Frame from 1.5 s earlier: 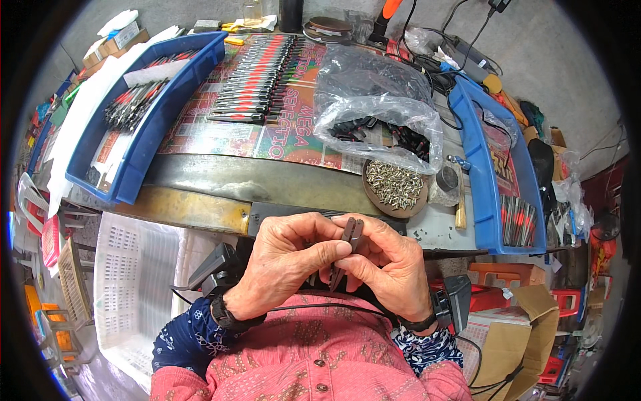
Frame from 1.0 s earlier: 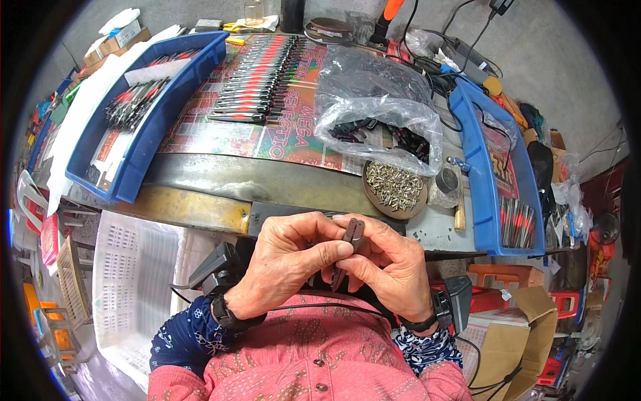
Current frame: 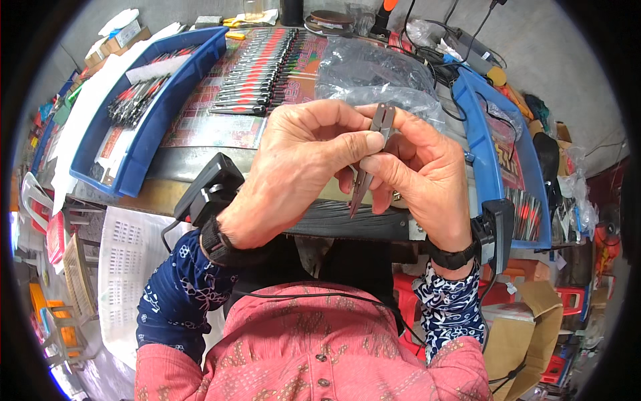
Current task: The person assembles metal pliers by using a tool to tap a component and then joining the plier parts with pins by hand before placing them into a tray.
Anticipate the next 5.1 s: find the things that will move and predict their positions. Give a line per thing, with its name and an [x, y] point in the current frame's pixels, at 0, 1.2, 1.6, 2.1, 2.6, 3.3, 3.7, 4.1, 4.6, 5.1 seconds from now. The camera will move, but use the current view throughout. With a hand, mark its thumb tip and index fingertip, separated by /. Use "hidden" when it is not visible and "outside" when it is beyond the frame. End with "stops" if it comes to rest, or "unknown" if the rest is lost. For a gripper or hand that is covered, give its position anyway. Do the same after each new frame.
red and black metal plier arms pair: [372, 157] [339, 202] [325, 205] [307, 200] [303, 205] [325, 233] [328, 239] [331, 244] [335, 257] [329, 260]
black plastic end cap with red ring: hidden hidden hidden [375, 116] [386, 115] [362, 220] [358, 227] [353, 233] [350, 249] [347, 253]
left hand: [376, 136]/[377, 138] [357, 211]/[353, 192] [337, 211]/[336, 192] [316, 207]/[318, 189] [316, 210]/[315, 193] [327, 242]/[333, 220] [328, 246]/[335, 226] [327, 251]/[336, 234] [331, 264]/[338, 247] [327, 266]/[334, 249]
right hand: [366, 154]/[360, 117] [364, 196]/[364, 181] [387, 152]/[387, 149] [383, 122]/[379, 111] [382, 121]/[387, 112] [369, 220]/[362, 206] [365, 224]/[358, 214] [359, 230]/[351, 224] [352, 251]/[348, 236] [339, 264]/[342, 244]

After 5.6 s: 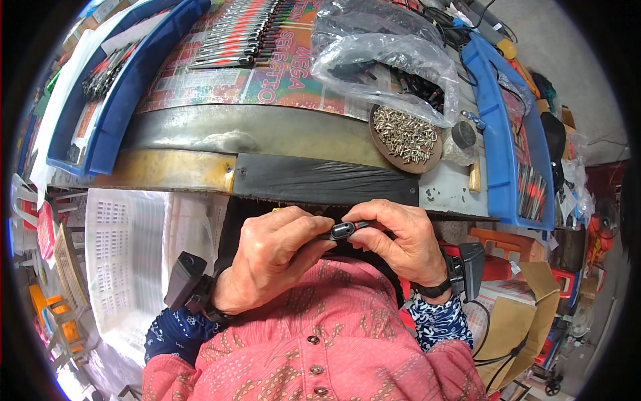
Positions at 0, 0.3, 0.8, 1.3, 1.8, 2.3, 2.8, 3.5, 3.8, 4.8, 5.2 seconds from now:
red and black metal plier arms pair: [322, 236] [326, 242] [328, 239] [317, 224] [311, 211] [315, 215] [328, 220] hidden hidden hidden hidden
black plastic end cap with red ring: [346, 230] [342, 239] [343, 237] [350, 214] [342, 201] [344, 205] [346, 217] [341, 223] [339, 221] [344, 222] [351, 212]
small metal pin: hidden hidden hidden hidden hidden [402, 169] [358, 213] hidden hidden hidden hidden
left hand: [327, 244]/[329, 225] [327, 248]/[330, 232] [327, 246]/[330, 229] [328, 225]/[335, 207] [319, 212]/[326, 195] [322, 218]/[328, 199] [327, 229]/[331, 209] [329, 234]/[327, 221] [328, 231]/[325, 223] [327, 234]/[337, 214] [331, 225]/[342, 205]
right hand: [350, 240]/[349, 219] [348, 249]/[348, 230] [346, 245]/[345, 227] [394, 200]/[401, 183] [404, 177]/[412, 159] [405, 175]/[409, 168] [369, 212]/[371, 204] [360, 231]/[356, 211] [357, 236]/[353, 214] [346, 219]/[342, 219] [351, 215]/[349, 206]

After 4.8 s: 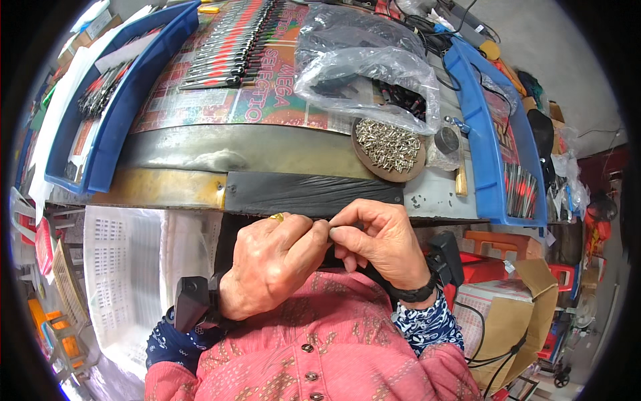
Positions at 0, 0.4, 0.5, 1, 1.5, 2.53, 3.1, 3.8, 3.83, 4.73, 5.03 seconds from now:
red and black metal plier arms pair: hidden hidden hidden [317, 214] [318, 215] [320, 229] hidden hidden hidden hidden hidden
black plastic end cap with red ring: [332, 233] [337, 223] [343, 220] [330, 210] [332, 211] [335, 224] [332, 222] [334, 214] [334, 214] [332, 219] [330, 219]
small metal pin: hidden hidden hidden hidden [385, 178] [343, 223] [338, 220] hidden hidden hidden hidden
left hand: [316, 245]/[323, 226] [320, 236]/[328, 217] [320, 234]/[328, 214] [313, 223]/[318, 204] [313, 226]/[317, 206] [323, 241]/[320, 224] [321, 235]/[316, 226] [316, 228]/[316, 215] [316, 229]/[316, 216] [317, 233]/[321, 213] [318, 234]/[321, 214]
right hand: [333, 230]/[329, 231] [337, 226]/[335, 217] [351, 220]/[353, 206] [387, 187]/[390, 169] [392, 185]/[392, 174] [345, 227]/[351, 221] [340, 223]/[349, 218] [330, 225]/[335, 196] [330, 226]/[334, 196] [341, 214]/[331, 207] [338, 215]/[330, 211]

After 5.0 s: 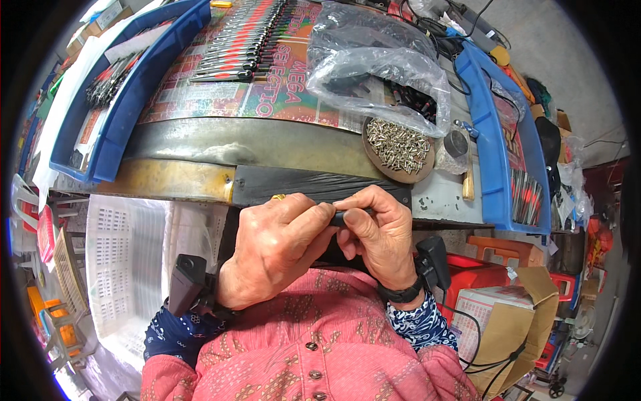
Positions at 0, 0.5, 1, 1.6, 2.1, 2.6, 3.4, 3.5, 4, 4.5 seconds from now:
red and black metal plier arms pair: hidden hidden hidden hidden [234, 124] [221, 45] [263, 1] outside stops
black plastic end cap with red ring: [339, 217] [340, 217] [343, 210] [342, 208] [258, 115] [236, 40] [274, 0] stops
left hand: [326, 232]/[330, 212] [326, 228]/[331, 211] [325, 221]/[328, 209] [330, 225]/[333, 206] [247, 127]/[245, 107] [220, 46]/[225, 35] [261, 1]/outside outside [267, 2]/outside [267, 1]/outside
right hand: [346, 213]/[339, 209] [342, 208]/[342, 207] [350, 201]/[342, 205] [345, 196]/[344, 201] [342, 190]/[341, 180] [327, 204]/[332, 196] [322, 227]/[325, 210] [322, 233]/[325, 214] [320, 247]/[320, 225] [320, 250]/[321, 228]

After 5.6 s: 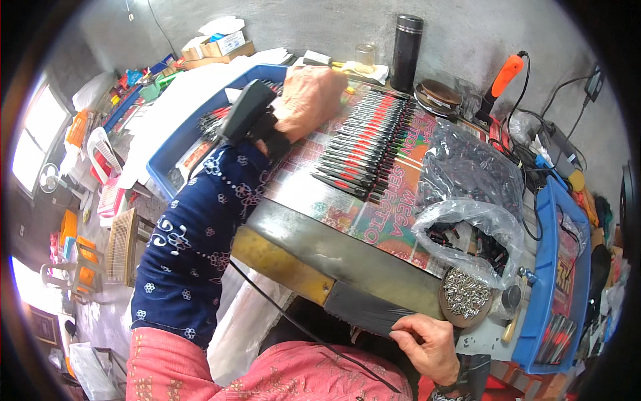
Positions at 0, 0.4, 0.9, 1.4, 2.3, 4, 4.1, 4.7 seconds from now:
single red and black metal plier arm: hidden hidden hidden hidden hidden [271, 113] [277, 130] [378, 313]
left hand: [337, 88]/[338, 86] [281, 108]/[277, 111] [273, 126]/[269, 125] [264, 127]/[260, 123] [242, 116]/[232, 116] [283, 133]/[292, 114] [293, 143]/[300, 121] [388, 312]/[399, 296]
right hand: [392, 335]/[397, 328] [395, 330]/[400, 325] [394, 334]/[398, 330] [415, 330]/[421, 326] [561, 298]/[560, 301] [567, 312]/[571, 317] [566, 311]/[570, 317] [433, 341]/[443, 321]

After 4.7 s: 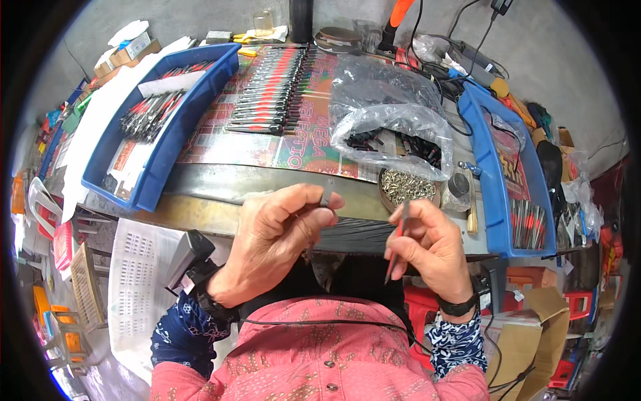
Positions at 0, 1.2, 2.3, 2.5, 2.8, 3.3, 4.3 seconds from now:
single red and black metal plier arm: [319, 221] [352, 258] [354, 254] [356, 252] [357, 237] [363, 202] [369, 181]
single red and black metal plier arm: [398, 241] [357, 260] [360, 257] [361, 253] [362, 238] [369, 203] [374, 182]
left hand: [328, 215]/[334, 197] [352, 247]/[356, 246] [358, 242]/[360, 243] [359, 237]/[361, 239] [362, 218]/[364, 219] [370, 180]/[369, 181] [377, 155]/[378, 163]
right hand: [391, 239]/[393, 216] [346, 267]/[355, 217] [352, 261]/[355, 217] [353, 255]/[355, 211] [353, 238]/[353, 193] [359, 199]/[359, 154] [364, 175]/[363, 138]

